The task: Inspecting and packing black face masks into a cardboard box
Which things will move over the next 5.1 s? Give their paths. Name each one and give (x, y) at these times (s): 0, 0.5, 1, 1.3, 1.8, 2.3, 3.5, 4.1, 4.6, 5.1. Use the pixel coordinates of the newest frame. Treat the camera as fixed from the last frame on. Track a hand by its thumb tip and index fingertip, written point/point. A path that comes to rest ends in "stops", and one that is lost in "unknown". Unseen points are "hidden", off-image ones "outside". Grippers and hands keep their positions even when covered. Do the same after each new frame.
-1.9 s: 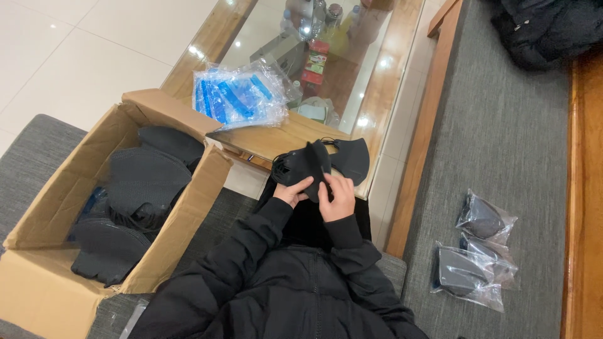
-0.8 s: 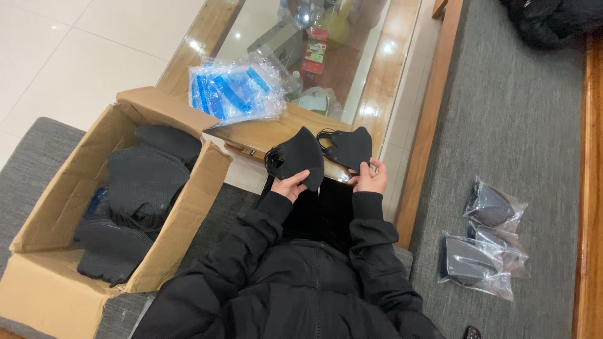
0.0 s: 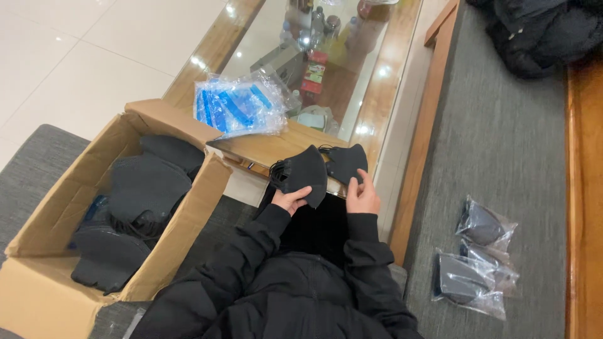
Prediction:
stack of black face masks: (301, 175) (309, 179) (312, 187) (311, 189) (299, 179) (301, 181) (298, 176) (299, 176) (305, 180) (309, 183)
black face mask: hidden hidden hidden hidden (313, 180) (323, 170) (349, 164) stops
left hand: (312, 187)/(302, 177) (315, 192)/(308, 184) (320, 203)/(311, 187) (320, 204)/(313, 189) (315, 191)/(309, 185) (314, 191)/(308, 184) (305, 184)/(293, 175) (307, 184)/(298, 175) (314, 189)/(306, 180) (317, 194)/(310, 183)
right hand: (352, 179)/(356, 172) (327, 186)/(340, 167) (332, 180)/(342, 161) (331, 179)/(334, 178) (323, 187)/(324, 182) (335, 183)/(334, 179) (365, 172)/(370, 165) (362, 175)/(370, 167) (330, 178)/(346, 164) (327, 184)/(341, 164)

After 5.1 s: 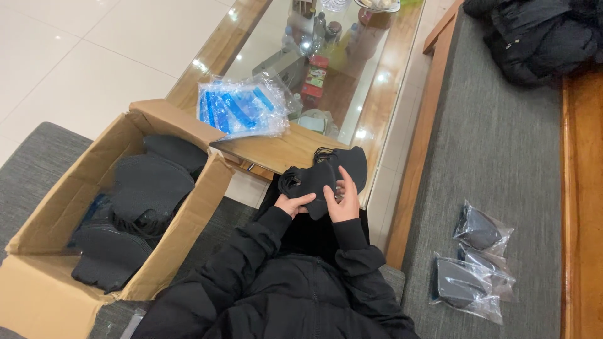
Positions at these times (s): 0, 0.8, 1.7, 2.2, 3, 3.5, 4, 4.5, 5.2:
stack of black face masks: (309, 186) (308, 192) (297, 182) (300, 179) (299, 178) (306, 180) (311, 188) (311, 192) (295, 178)
black face mask: hidden hidden (309, 180) (337, 161) (345, 166) stops
left hand: (317, 197)/(310, 186) (320, 203)/(313, 191) (317, 195)/(308, 183) (309, 191)/(302, 182) (307, 186)/(298, 176) (315, 190)/(303, 177) (319, 198)/(311, 187) (319, 202)/(310, 187) (311, 188)/(304, 187)
right hand: (327, 187)/(341, 167) (328, 181)/(330, 181) (325, 189)/(324, 183) (344, 177)/(348, 177) (352, 178)/(368, 170) (317, 186)/(335, 166) (327, 182)/(341, 164) (328, 180)/(333, 178) (317, 192)/(320, 187)

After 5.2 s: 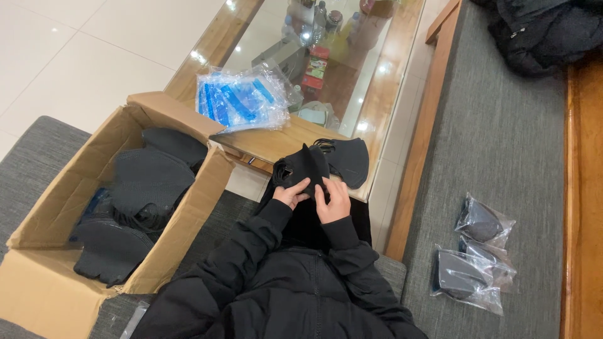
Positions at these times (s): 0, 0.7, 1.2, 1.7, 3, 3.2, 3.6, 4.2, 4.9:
stack of black face masks: (296, 170) (299, 169) (299, 168) (300, 168) (313, 184) (314, 186) (310, 183) (300, 171) (297, 169)
black face mask: (312, 168) (345, 152) (348, 157) (349, 158) (349, 156) (349, 156) (349, 156) (349, 156) hidden
black face mask: hidden hidden hidden hidden hidden hidden hidden (310, 170) (344, 157)
left hand: (312, 181)/(305, 180) (310, 180)/(302, 181) (309, 180)/(301, 172) (310, 180)/(303, 175) (322, 195)/(316, 186) (324, 198)/(318, 187) (320, 193)/(313, 183) (313, 182)/(306, 183) (306, 177)/(301, 177)
right hand: (318, 184)/(320, 179) (353, 169)/(357, 166) (357, 171)/(361, 167) (358, 172)/(370, 165) (332, 173)/(345, 155) (333, 172)/(336, 160) (327, 175)/(330, 171) (325, 181)/(325, 177) (357, 171)/(367, 163)

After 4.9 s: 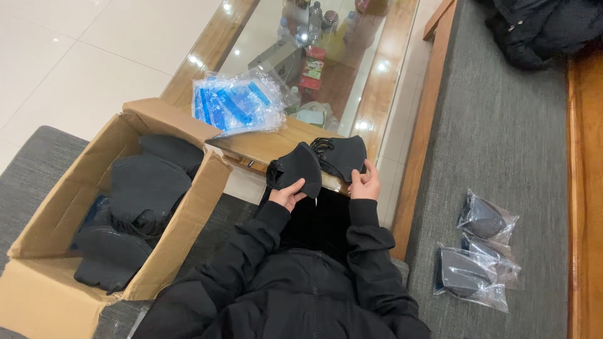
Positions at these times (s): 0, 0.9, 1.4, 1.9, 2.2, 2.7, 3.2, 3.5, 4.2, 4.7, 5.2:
stack of black face masks: (296, 170) (307, 176) (310, 188) (308, 185) (296, 174) (298, 174) (294, 170) (295, 171) (304, 176) (310, 182) (311, 188)
black face mask: hidden hidden hidden hidden (309, 171) (307, 174) (342, 156) (344, 155) stops
left hand: (305, 178)/(300, 179) (315, 189)/(308, 185) (322, 196)/(317, 183) (320, 193)/(314, 182) (311, 182)/(303, 182) (315, 187)/(308, 178) (306, 178)/(291, 179) (307, 180)/(294, 179) (316, 189)/(307, 185) (320, 195)/(314, 186) (324, 198)/(318, 185)
right hand: (356, 171)/(366, 162) (319, 182)/(333, 159) (330, 173)/(330, 167) (324, 177)/(328, 171) (317, 186)/(319, 178) (319, 185)/(320, 180) (350, 171)/(354, 165) (356, 169)/(364, 162) (327, 173)/(340, 159) (326, 177)/(337, 157) (328, 175)/(329, 167)

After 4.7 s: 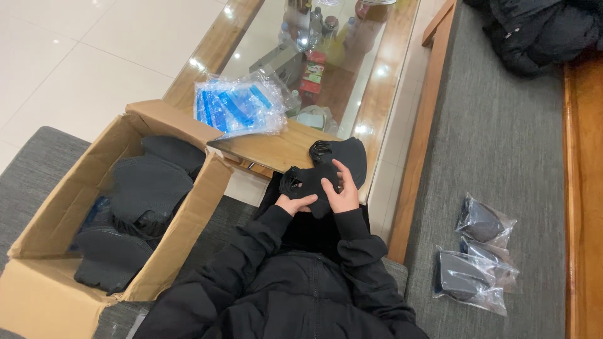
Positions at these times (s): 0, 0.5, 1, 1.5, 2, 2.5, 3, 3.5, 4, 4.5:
stack of black face masks: (309, 185) (310, 190) (309, 189) (296, 178) (294, 176) (287, 173) (288, 171) (303, 167) (304, 176) (308, 180)
black face mask: hidden hidden hidden (311, 174) (305, 171) (342, 152) (344, 152) (348, 144) stops
left hand: (318, 197)/(313, 188) (322, 201)/(317, 187) (321, 201)/(316, 187) (313, 186)/(299, 187) (312, 191)/(305, 188) (299, 181)/(277, 189) (300, 176)/(274, 187) (312, 171)/(306, 173) (313, 183)/(306, 188) (317, 190)/(311, 182)
right hand: (325, 179)/(335, 160) (327, 177)/(328, 169) (326, 180)/(330, 176) (316, 194)/(319, 188) (319, 185)/(317, 181) (348, 171)/(348, 168) (354, 170)/(368, 163) (349, 159)/(351, 154) (324, 172)/(333, 153) (330, 162)/(328, 150)

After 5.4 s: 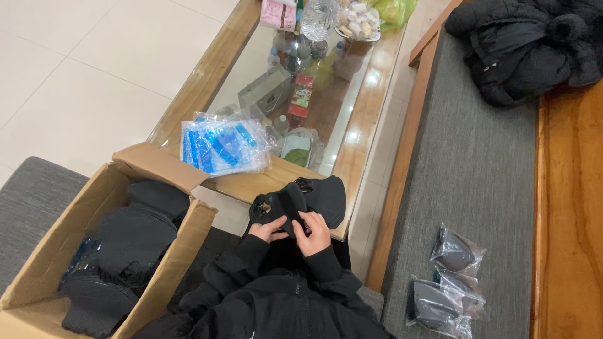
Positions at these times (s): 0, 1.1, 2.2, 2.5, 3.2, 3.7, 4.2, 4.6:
stack of black face masks: (276, 208) (277, 212) (276, 207) (281, 209) (292, 222) (291, 227) (291, 221) (290, 227)
black face mask: (290, 205) (293, 201) (323, 198) (324, 195) stops
left hand: (289, 217)/(279, 223) (292, 220)/(282, 224) (285, 213)/(264, 222) (290, 218)/(265, 223) (298, 239)/(294, 231) (296, 238)/(294, 225) stops
right hand: (295, 220)/(297, 213) (304, 215)/(307, 212) (330, 209)/(342, 202) (326, 207)/(326, 204) (309, 214)/(317, 194) (308, 211)/(306, 204) (308, 210)/(318, 196) (306, 211)/(305, 207)

